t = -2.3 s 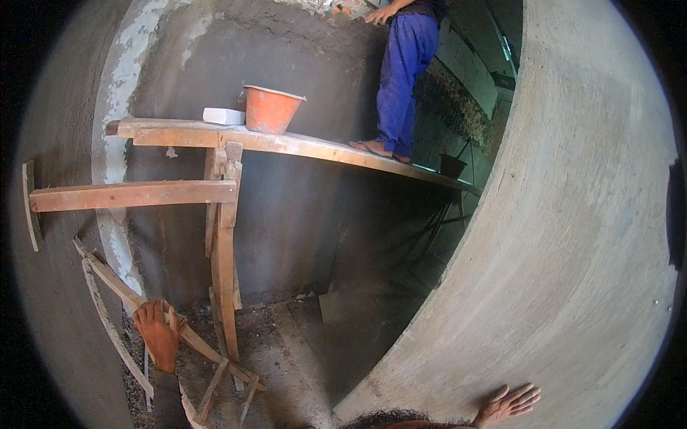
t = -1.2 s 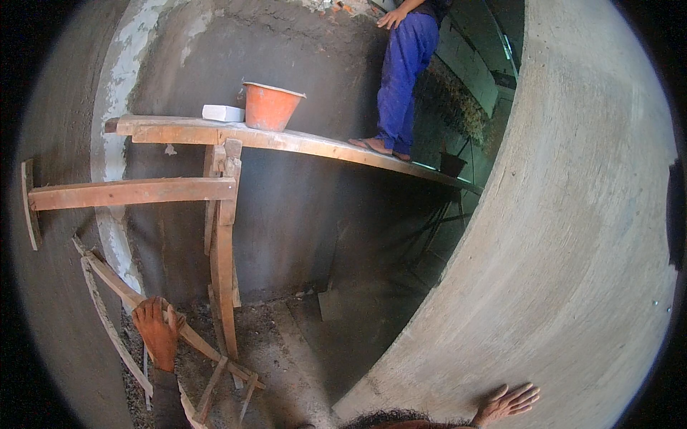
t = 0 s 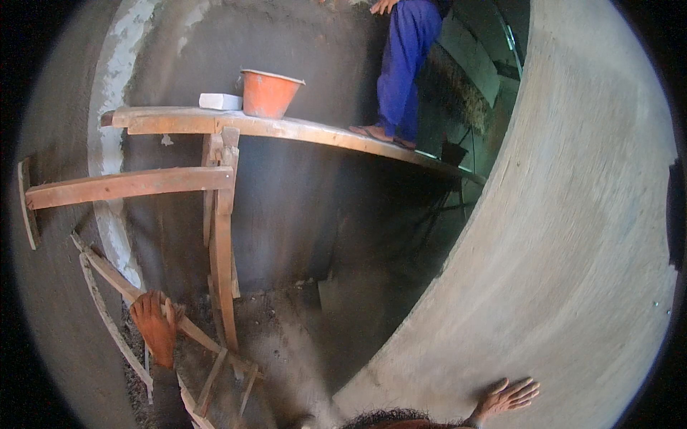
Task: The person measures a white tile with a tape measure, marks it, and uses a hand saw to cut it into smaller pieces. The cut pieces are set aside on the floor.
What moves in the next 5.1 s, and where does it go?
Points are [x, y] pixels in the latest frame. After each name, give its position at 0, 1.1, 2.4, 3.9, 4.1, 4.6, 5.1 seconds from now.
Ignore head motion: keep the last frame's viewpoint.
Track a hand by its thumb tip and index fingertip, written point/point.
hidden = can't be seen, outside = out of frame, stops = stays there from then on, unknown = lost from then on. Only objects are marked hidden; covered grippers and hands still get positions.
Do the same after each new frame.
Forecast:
yellow and black tape measure: hidden hidden hidden [389, 17] [389, 17] [409, 53] [326, 354]
left hand: [165, 301]/[154, 293] [163, 304]/[153, 293] [167, 303]/[156, 291] [164, 308]/[153, 297] [164, 310]/[153, 297] [167, 305]/[156, 294] [188, 304]/[173, 292]

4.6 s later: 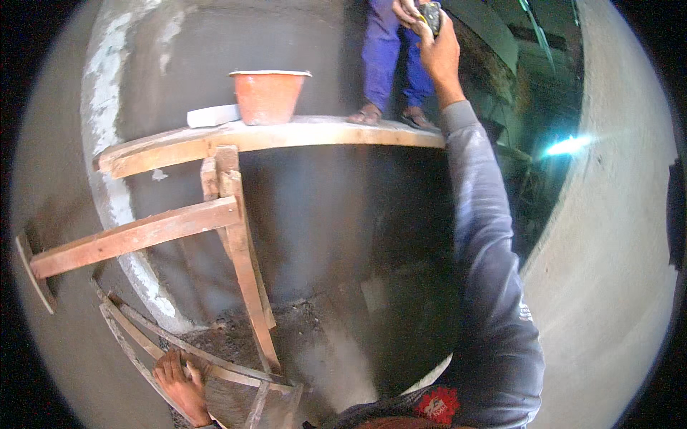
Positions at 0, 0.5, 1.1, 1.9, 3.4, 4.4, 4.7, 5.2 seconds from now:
yellow and black tape measure: [429, 18] [369, 393] outside hidden outside hidden hidden hidden
left hand: [188, 363]/[174, 353] [208, 366]/[188, 357] [349, 428]/[349, 416] unknown
right hand: [419, 22]/[440, 9] [364, 390]/[367, 383] outside unknown

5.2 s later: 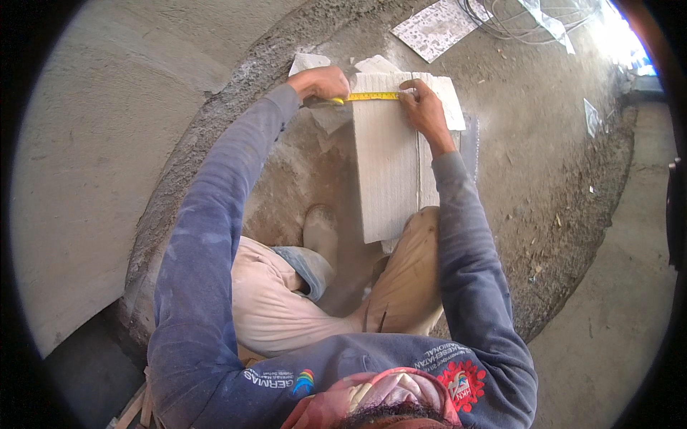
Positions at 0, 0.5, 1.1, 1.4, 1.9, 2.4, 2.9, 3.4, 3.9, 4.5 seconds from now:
yellow and black tape measure: [324, 99] [320, 100] [325, 99] [327, 99] [327, 100] [328, 101] [334, 101] [330, 95] [330, 103] [332, 129]
left hand: [344, 99]/[344, 98] [344, 99]/[342, 100] [347, 98]/[345, 98] [344, 98]/[344, 99] [345, 99]/[344, 100] [346, 99]/[345, 99] [350, 100]/[350, 98] [343, 97]/[344, 94] [344, 104]/[346, 101] [349, 132]/[351, 130]
right hand: [403, 96]/[404, 91] [404, 91]/[404, 89] [421, 92]/[419, 98] [406, 96]/[410, 101] [407, 96]/[409, 103] [405, 94]/[409, 99] [407, 94]/[409, 93] [404, 92]/[399, 90] [406, 96]/[400, 96] [410, 125]/[406, 125]

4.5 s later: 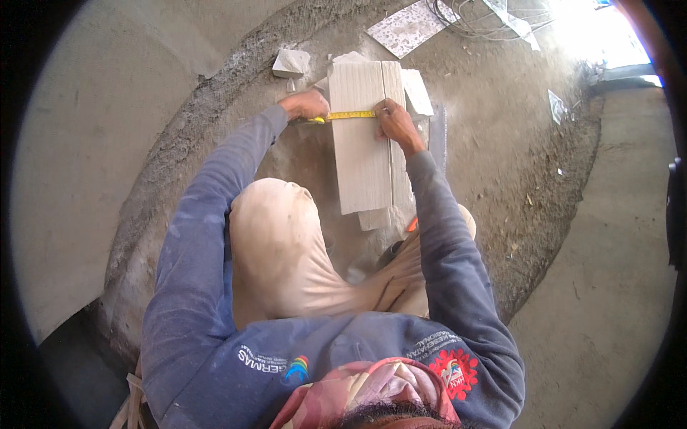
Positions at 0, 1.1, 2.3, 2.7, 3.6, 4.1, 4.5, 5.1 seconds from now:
yellow and black tape measure: [309, 118] [315, 194] hidden [290, 125] [284, 128] stops
hand saw with orange handle: [438, 145] [438, 145] [438, 145] [453, 183] [410, 189] [400, 200] [390, 205] [386, 207]
left hand: [325, 118]/[326, 118] [332, 194]/[332, 193] [294, 112]/[284, 90] [291, 136]/[293, 116] [355, 139]/[346, 130] stops
right hand: [380, 109]/[377, 110] [384, 185]/[382, 186] [411, 216]/[423, 205] [408, 237]/[415, 228] [397, 200]/[402, 202] [398, 213]/[402, 216] [394, 222]/[399, 223] [401, 223]/[405, 224]

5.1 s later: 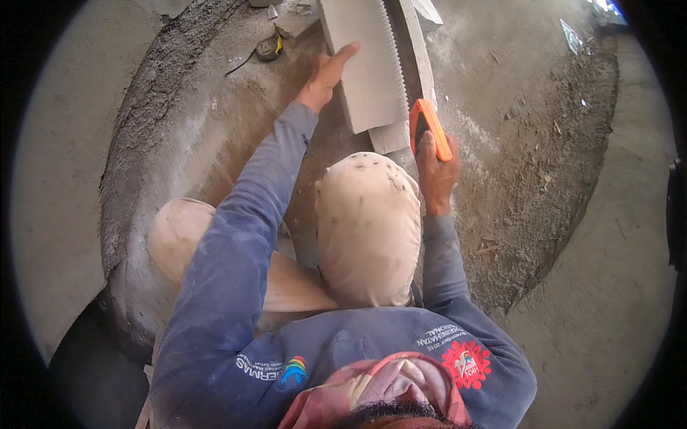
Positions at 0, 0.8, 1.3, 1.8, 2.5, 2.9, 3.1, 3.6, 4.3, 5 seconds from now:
hand saw with orange handle: [411, 64] [411, 77] [409, 80] [410, 90] [412, 92] [410, 83] [402, 61] [399, 39] [405, 91] [398, 49]
right hand: [426, 135]/[430, 138] [427, 149]/[430, 157] [425, 158]/[428, 163] [424, 168]/[430, 173] [424, 179]/[430, 176] [421, 166]/[425, 156] [420, 136]/[421, 127] [417, 104]/[417, 97] [423, 167]/[426, 161] [420, 126]/[423, 120]

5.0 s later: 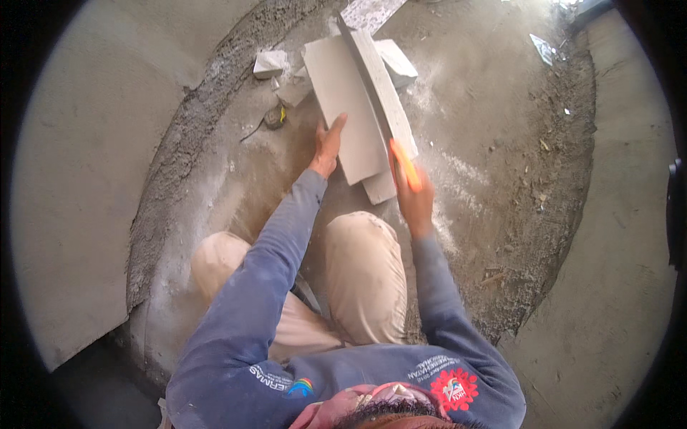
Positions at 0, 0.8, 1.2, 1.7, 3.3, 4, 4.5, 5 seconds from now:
hand saw with orange handle: [376, 105] [380, 119] [371, 96] [372, 90] [379, 152] [372, 102] [369, 91] [376, 92]
right hand: [400, 171]/[403, 165] [403, 193]/[406, 195] [389, 155]/[393, 158] [389, 152]/[395, 152] [388, 212]/[394, 208] [387, 164]/[393, 168] [384, 154]/[391, 158] [388, 165]/[393, 165]

